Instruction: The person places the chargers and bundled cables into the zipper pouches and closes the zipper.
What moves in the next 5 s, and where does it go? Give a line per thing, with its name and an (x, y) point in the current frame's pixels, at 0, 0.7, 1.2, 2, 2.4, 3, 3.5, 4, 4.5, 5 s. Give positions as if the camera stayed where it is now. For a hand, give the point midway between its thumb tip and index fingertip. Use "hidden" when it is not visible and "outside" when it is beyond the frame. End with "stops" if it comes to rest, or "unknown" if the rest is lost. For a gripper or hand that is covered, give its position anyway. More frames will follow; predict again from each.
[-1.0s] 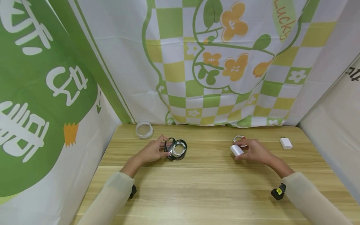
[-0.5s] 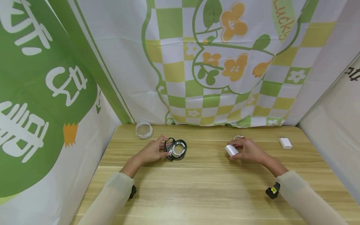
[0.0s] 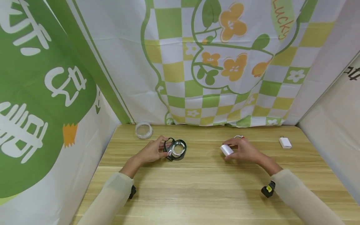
white charger: (227, 150) (219, 149) (213, 149) (205, 148) (201, 148) (196, 148) (190, 148) (186, 147) (182, 147) (180, 146)
right hand: (218, 151) (211, 149) (204, 149) (197, 149) (194, 149) (188, 148) (182, 149) (179, 148) (175, 147) (172, 147)

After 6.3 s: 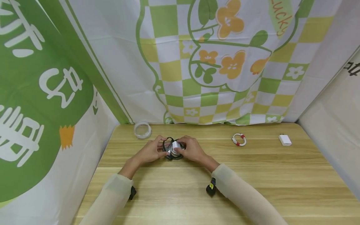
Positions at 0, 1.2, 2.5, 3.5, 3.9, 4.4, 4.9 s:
left hand: (164, 146) (168, 142) (169, 137) (173, 140) (174, 141) (173, 142) (173, 145)
right hand: (171, 145) (171, 145) (175, 139) (177, 144) (177, 144) (179, 143) (180, 141)

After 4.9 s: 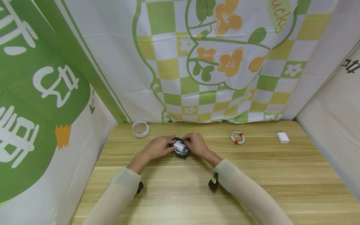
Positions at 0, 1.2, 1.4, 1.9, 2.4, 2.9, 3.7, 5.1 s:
left hand: (172, 144) (176, 144) (175, 144) (174, 145) (177, 143) (180, 146) stops
right hand: (178, 139) (182, 142) (182, 141) (182, 139) (187, 140) (187, 146) (184, 152) (187, 149)

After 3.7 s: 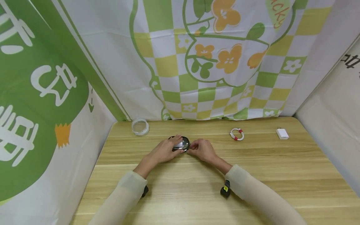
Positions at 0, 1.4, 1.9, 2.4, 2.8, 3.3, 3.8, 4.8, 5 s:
right hand: (183, 149) (186, 147) (188, 142) (187, 140) (188, 144) (186, 149) (185, 150) (187, 141) (186, 140)

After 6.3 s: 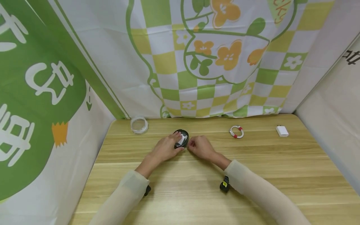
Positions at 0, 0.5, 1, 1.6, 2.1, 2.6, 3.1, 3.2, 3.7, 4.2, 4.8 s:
right hand: (184, 146) (183, 146) (184, 143) (187, 139) (187, 136) (187, 139) (187, 145) (186, 146) (186, 147) (188, 142) (187, 138)

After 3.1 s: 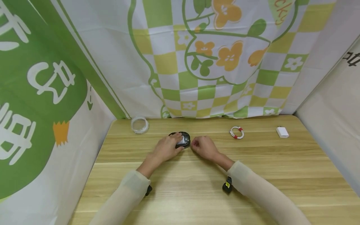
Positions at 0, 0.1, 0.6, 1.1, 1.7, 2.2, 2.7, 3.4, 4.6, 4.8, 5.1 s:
white charger: (181, 141) (181, 141) (182, 141) (182, 141) (182, 141) (181, 140) (181, 140) (182, 140) (187, 134) (189, 133) (190, 131)
clear zipper pouch with black trim: (181, 140) (181, 140) (181, 141) (181, 141) (181, 141) (181, 140) (181, 140) (181, 140) (187, 135) (188, 133) (190, 131)
left hand: (179, 142) (179, 142) (179, 142) (179, 142) (179, 142) (178, 140) (177, 141) (179, 140) (184, 135) (185, 134) (187, 131)
right hand: (187, 145) (187, 146) (186, 147) (188, 142) (187, 138) (188, 140) (187, 145) (186, 146) (192, 137) (193, 135) (195, 134)

